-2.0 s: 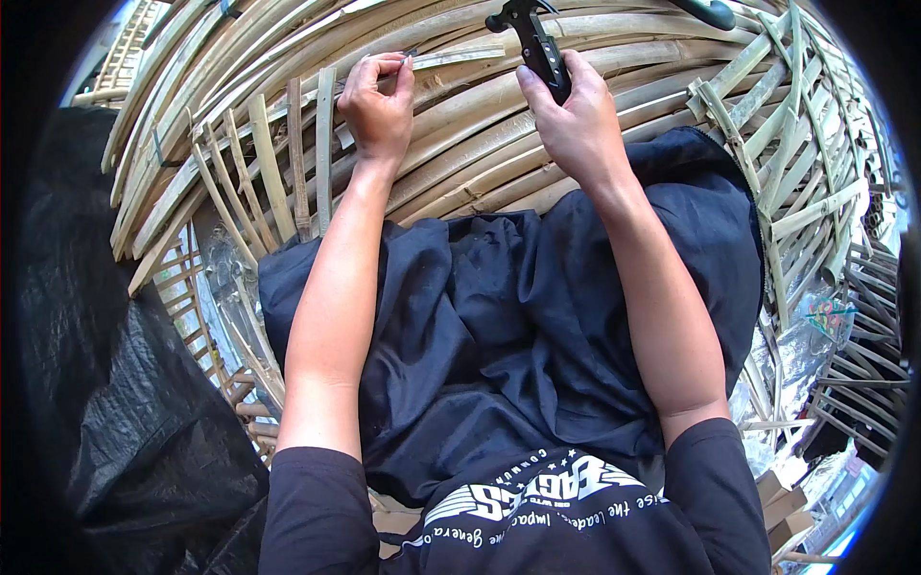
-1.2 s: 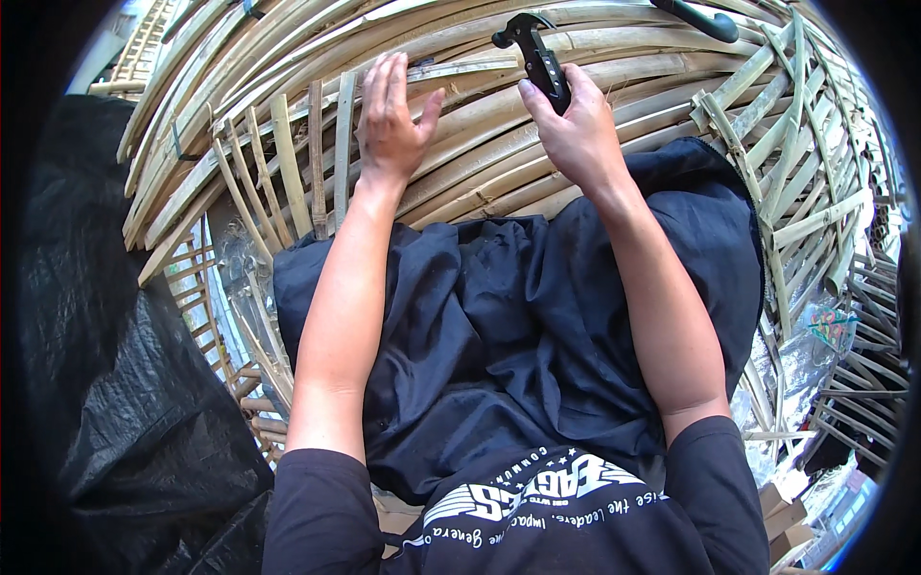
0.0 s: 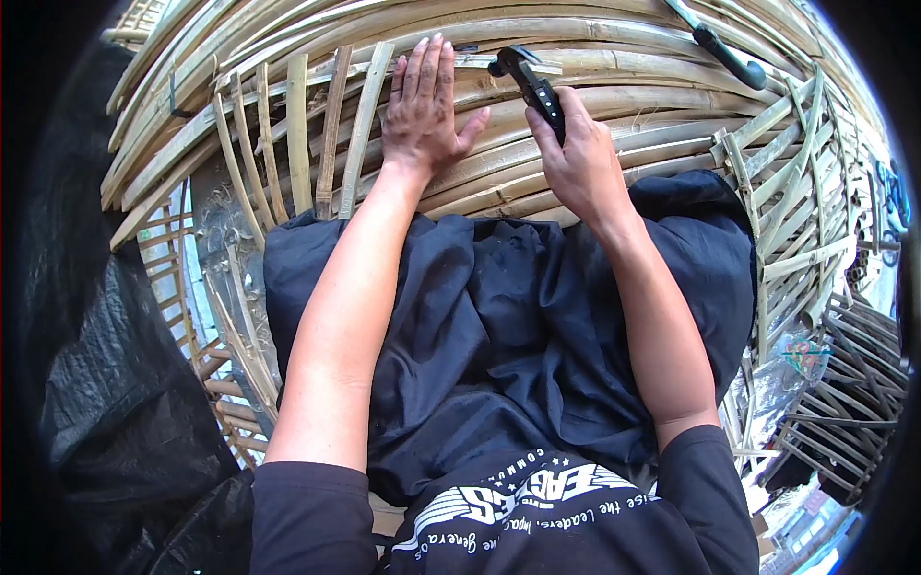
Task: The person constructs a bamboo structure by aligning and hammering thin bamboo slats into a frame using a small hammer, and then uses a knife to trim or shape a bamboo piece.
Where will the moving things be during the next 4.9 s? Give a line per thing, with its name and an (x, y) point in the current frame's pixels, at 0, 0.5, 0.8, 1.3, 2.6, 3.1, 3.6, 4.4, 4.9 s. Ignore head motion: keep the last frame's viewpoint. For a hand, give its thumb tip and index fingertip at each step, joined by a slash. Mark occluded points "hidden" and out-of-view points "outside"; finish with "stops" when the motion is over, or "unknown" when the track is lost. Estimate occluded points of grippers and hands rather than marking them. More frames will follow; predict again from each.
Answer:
small black claw hammer: (535, 89) (511, 70) (514, 71) (532, 82) (607, 81) (519, 78) (517, 80) (515, 82) (509, 82)
right hand: (530, 114)/(547, 111) (505, 98)/(522, 82) (508, 99)/(523, 82) (530, 90)/(516, 92) (629, 66)/(590, 76) (513, 108)/(529, 89) (510, 110)/(525, 96) (503, 117)/(524, 89) (501, 113)/(518, 89)

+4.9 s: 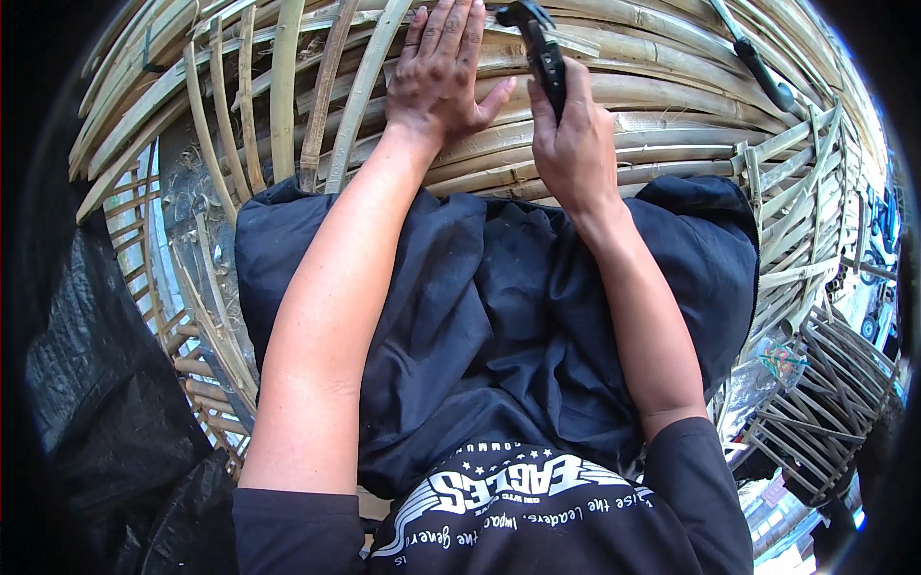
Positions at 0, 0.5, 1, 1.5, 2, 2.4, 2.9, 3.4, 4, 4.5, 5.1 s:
small black claw hammer: (544, 52) (543, 49) (544, 53) (536, 48) (560, 46) (541, 54) (546, 57) (564, 52) (555, 51) (543, 50) (586, 51)
right hand: (529, 84)/(552, 60) (530, 87)/(554, 56) (532, 91)/(556, 59) (528, 87)/(549, 53) (545, 88)/(571, 52) (532, 92)/(552, 58) (538, 95)/(561, 61) (541, 89)/(570, 63) (537, 94)/(563, 66) (536, 90)/(563, 65) (550, 82)/(584, 54)

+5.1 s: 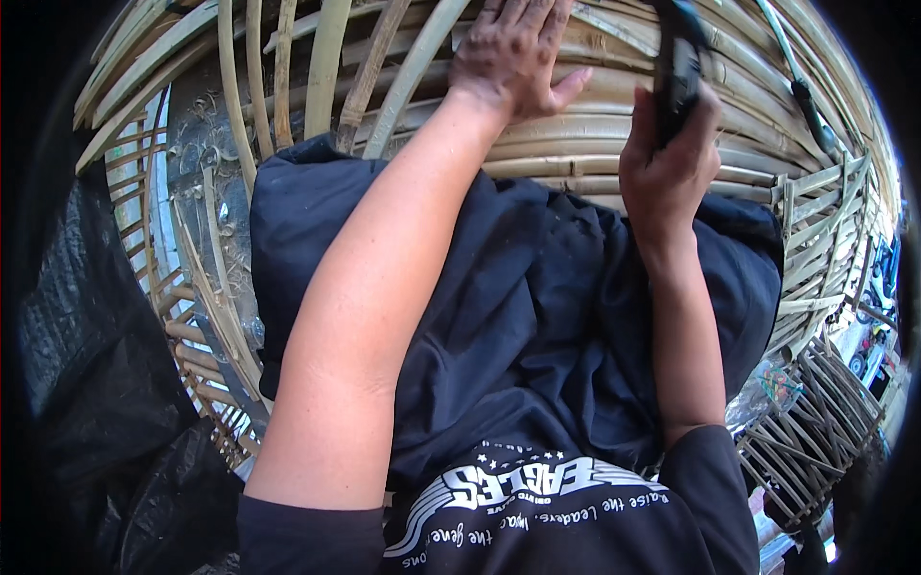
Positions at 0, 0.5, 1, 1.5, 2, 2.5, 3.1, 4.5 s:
small black claw hammer: (679, 65) (687, 71) (680, 70) (663, 64) (735, 71) (774, 103) (790, 133) hidden
left hand: (583, 71)/outside (582, 74)/outside (583, 71)/outside (586, 75)/outside (582, 71)/outside (586, 38)/outside outside (544, 9)/outside
right hand: (637, 85)/(676, 67) (637, 86)/(680, 70) (631, 84)/(658, 79) (623, 80)/(656, 70) (673, 83)/(692, 88) (759, 75)/(741, 87) (817, 111)/(798, 102) (809, 103)/(784, 90)

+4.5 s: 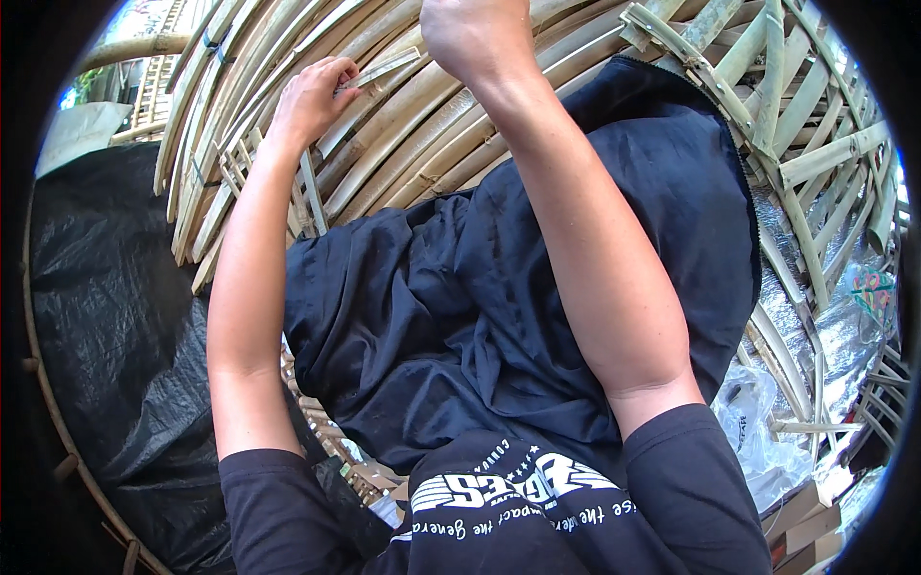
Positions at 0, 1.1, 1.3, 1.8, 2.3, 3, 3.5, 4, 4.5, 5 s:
small black claw hammer: hidden hidden hidden outside (468, 2) (395, 42) (385, 80) (387, 82) (376, 76) (380, 72)
left hand: (357, 89)/(352, 72) (358, 98)/(344, 73) (354, 86)/(338, 64) (355, 85)/(346, 77) (375, 99)/(332, 78) (400, 106)/(326, 79) (413, 105)/(332, 77) stops
right hand: outside outside outside outside (433, 3)/(451, 0) (394, 73)/(419, 62) (388, 104)/(408, 88) (394, 107)/(404, 91) (384, 110)/(387, 82) (380, 113)/(384, 86)

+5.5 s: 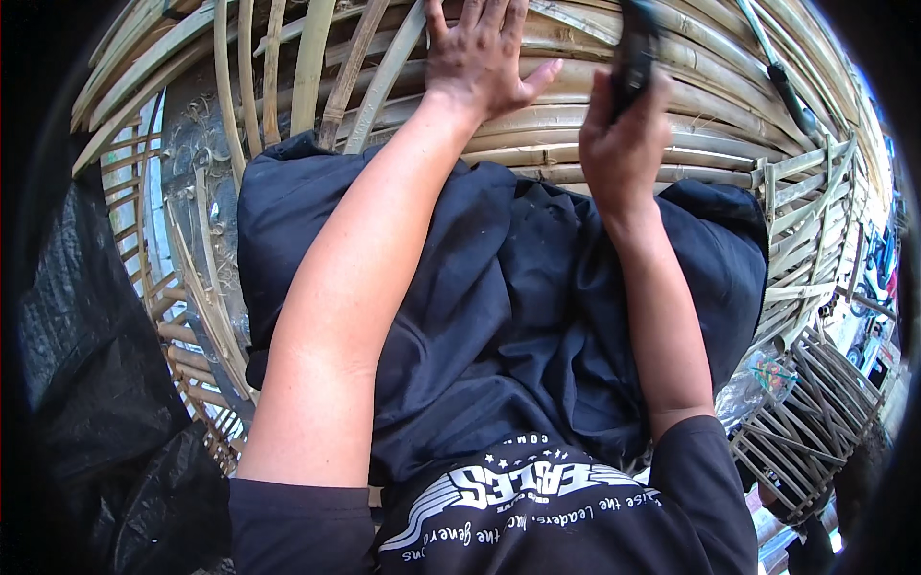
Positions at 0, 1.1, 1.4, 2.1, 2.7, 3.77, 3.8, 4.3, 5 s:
small black claw hammer: (635, 50) (613, 50) (642, 54) (658, 61) (596, 47) (617, 57) (644, 62) (665, 61) (654, 56)
right hand: (593, 71)/(630, 55) (582, 77)/(611, 63) (592, 70)/(630, 56) (606, 73)/(640, 61) (576, 76)/(601, 61) (587, 84)/(619, 66) (598, 83)/(633, 67) (610, 72)/(640, 65) (603, 74)/(628, 74)

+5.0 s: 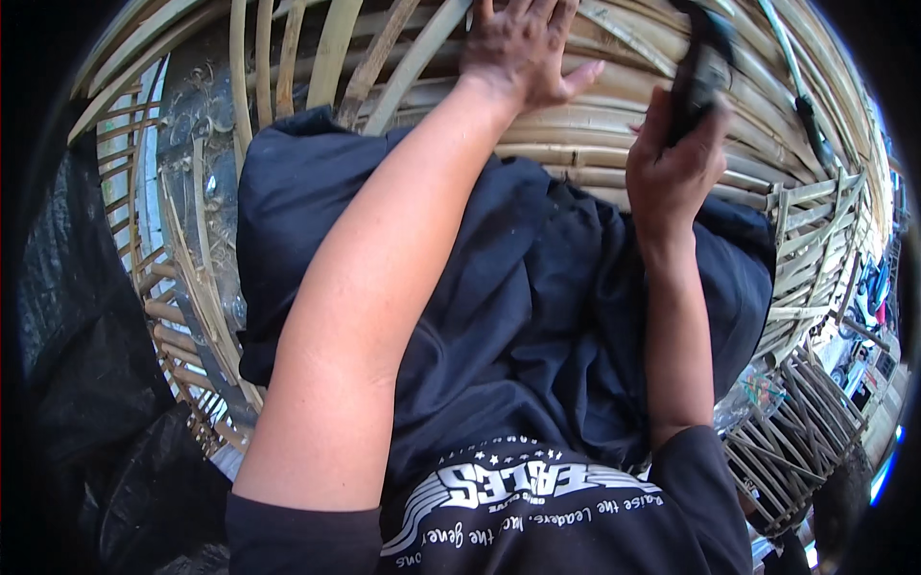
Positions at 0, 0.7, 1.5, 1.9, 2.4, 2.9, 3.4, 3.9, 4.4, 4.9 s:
small black claw hammer: (699, 72) (658, 59) (643, 66) (638, 65) (651, 63) (661, 70) (679, 76) (691, 74) (706, 86) (716, 103)
right hand: (646, 82)/(670, 85) (635, 89)/(664, 79) (620, 81)/(617, 87) (614, 81)/(612, 87) (623, 87)/(649, 76) (629, 93)/(658, 76) (635, 90)/(664, 78) (646, 87)/(676, 76) (649, 93)/(686, 83) (648, 93)/(689, 86)

